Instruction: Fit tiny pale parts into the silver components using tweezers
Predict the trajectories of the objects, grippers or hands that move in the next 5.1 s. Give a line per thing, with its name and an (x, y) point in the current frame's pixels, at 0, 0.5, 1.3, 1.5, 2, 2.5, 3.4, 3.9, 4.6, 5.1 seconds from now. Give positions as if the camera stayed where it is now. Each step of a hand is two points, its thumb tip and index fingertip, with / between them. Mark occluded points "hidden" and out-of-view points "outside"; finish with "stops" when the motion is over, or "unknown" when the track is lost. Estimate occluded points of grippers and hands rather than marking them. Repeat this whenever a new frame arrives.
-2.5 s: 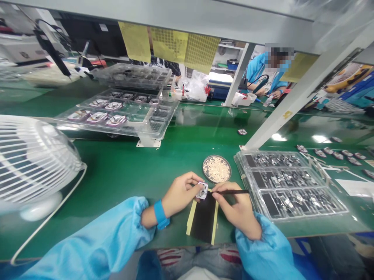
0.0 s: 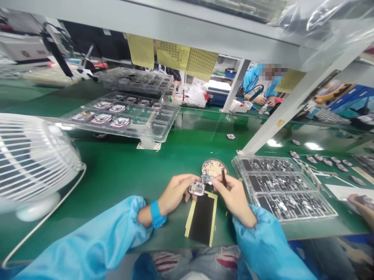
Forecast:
black tweezers: (224, 178) (216, 184) (217, 181) (217, 181) (217, 182) (218, 182) (216, 178) (216, 183) (223, 174) (210, 187)
purple-edged silver housing: (197, 188) (199, 183) (200, 182) (200, 182) (201, 183) (202, 184) (203, 184) (198, 184) stops
small screen and circuit module: (207, 180) (201, 182) (201, 182) (201, 182) (200, 183) (201, 184) hidden hidden hidden hidden
left hand: (198, 176)/(204, 182) (198, 183)/(203, 174) (202, 189)/(204, 174) (204, 189)/(205, 174) (203, 190)/(206, 176) (204, 191)/(205, 176) (206, 186)/(208, 182) (201, 186)/(206, 182) stops
right hand: (211, 180)/(211, 185) (204, 184)/(204, 190) (206, 184)/(206, 187) (206, 184)/(205, 187) (206, 185)/(206, 189) (206, 184)/(212, 192) (202, 183)/(208, 188) (205, 184)/(205, 185) (218, 174)/(215, 174) (207, 187)/(202, 185)

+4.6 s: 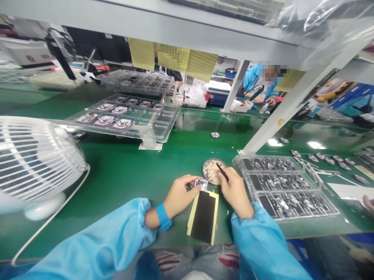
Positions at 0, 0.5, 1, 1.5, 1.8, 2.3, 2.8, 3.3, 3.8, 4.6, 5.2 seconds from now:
black tweezers: (223, 173) (211, 186) (210, 187) (211, 186) (239, 184) (234, 187) (231, 184) (223, 184) (229, 196) (226, 195) (252, 212)
purple-edged silver housing: (200, 184) (201, 186) (200, 184) (211, 184) (200, 137) (183, 129) stops
purple-edged silver housing: (215, 135) (215, 135) (215, 135) (215, 135) (215, 135) (214, 134) (196, 189) (199, 192) (200, 193) (199, 194) (200, 181)
left hand: (201, 185)/(205, 181) (201, 186)/(205, 181) (197, 184)/(202, 180) (205, 185)/(210, 182) (193, 140)/(193, 138) (213, 140)/(210, 137) (199, 185)/(201, 189) (196, 195)/(201, 189) (198, 192)/(203, 189) (199, 190)/(204, 187) (198, 186)/(198, 175)
right hand: (218, 173)/(216, 174) (208, 186)/(203, 184) (207, 187)/(205, 186) (211, 187)/(211, 188) (232, 182)/(227, 186) (226, 187)/(223, 190) (221, 184)/(221, 185) (213, 186)/(215, 185) (213, 195)/(216, 194) (212, 196)/(213, 194) (240, 205)/(240, 209)

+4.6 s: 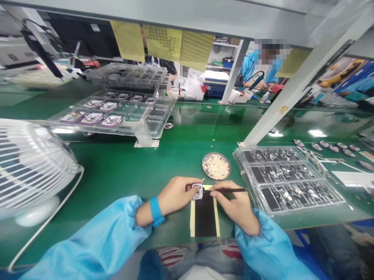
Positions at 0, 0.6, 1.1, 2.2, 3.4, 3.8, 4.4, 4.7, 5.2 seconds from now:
black tweezers: (227, 190) (255, 207) (263, 149) (217, 181) stops
purple-edged silver housing: (198, 191) (193, 179) (197, 183) (192, 182) (199, 182) (199, 181) (199, 183) (199, 183) (202, 185)
small screen and circuit module: hidden hidden hidden (199, 191) (199, 183) (199, 182) (199, 183) stops
left hand: (198, 186)/(204, 183) (198, 182)/(197, 171) (201, 180)/(197, 177) (198, 178)/(199, 175) (201, 191)/(202, 173) (201, 191)/(202, 173) (198, 190)/(202, 174) (199, 189)/(205, 174) (204, 192)/(205, 177)
right hand: (212, 192)/(214, 190) (242, 201)/(243, 205) (259, 157)/(260, 156) (201, 189)/(203, 191) (204, 184)/(205, 189) (204, 183)/(205, 190) (204, 183)/(205, 191) (204, 183)/(205, 191) (204, 187)/(208, 181)

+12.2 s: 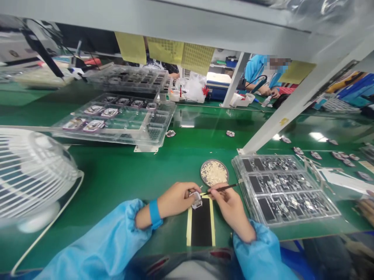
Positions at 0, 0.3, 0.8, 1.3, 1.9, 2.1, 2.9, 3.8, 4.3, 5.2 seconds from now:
black tweezers: (221, 189) (230, 192) (240, 206) (237, 208) (226, 204) (226, 204) (227, 202) (268, 204) (275, 158) (217, 193)
purple-edged silver housing: (196, 200) (192, 192) (197, 195) (195, 195) (197, 198) (197, 198) (198, 198) (196, 191) (196, 200) (199, 189)
left hand: (193, 197)/(200, 195) (196, 193)/(198, 187) (200, 195)/(203, 190) (202, 197)/(199, 191) (201, 193)/(199, 191) (202, 193)/(199, 191) (203, 194)/(203, 190) (201, 194)/(200, 183) (204, 197)/(200, 195) (200, 195)/(202, 182)
right hand: (212, 191)/(212, 189) (222, 192)/(221, 192) (227, 203)/(228, 202) (222, 204)/(223, 203) (215, 203)/(213, 201) (215, 203)/(213, 201) (214, 203)/(213, 202) (264, 196)/(251, 202) (269, 162)/(271, 160) (205, 198)/(205, 201)

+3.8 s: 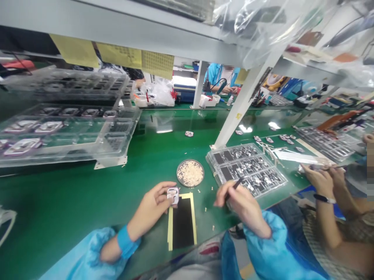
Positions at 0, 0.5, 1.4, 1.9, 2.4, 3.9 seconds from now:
black tweezers: (233, 188) (240, 148) (192, 191) (192, 190) stops
purple-edged silver housing: (172, 195) (174, 203) (175, 192) (177, 194) stops
left hand: (178, 196)/(176, 186) (180, 198)/(177, 198) (176, 198)/(178, 184) (179, 202)/(180, 184) (178, 200)/(179, 186) (177, 198)/(182, 190)
right hand: (229, 182)/(221, 190) (236, 153)/(237, 151) (180, 199)/(182, 202) (181, 196)/(187, 206) (180, 197)/(187, 202) (179, 198)/(182, 195)

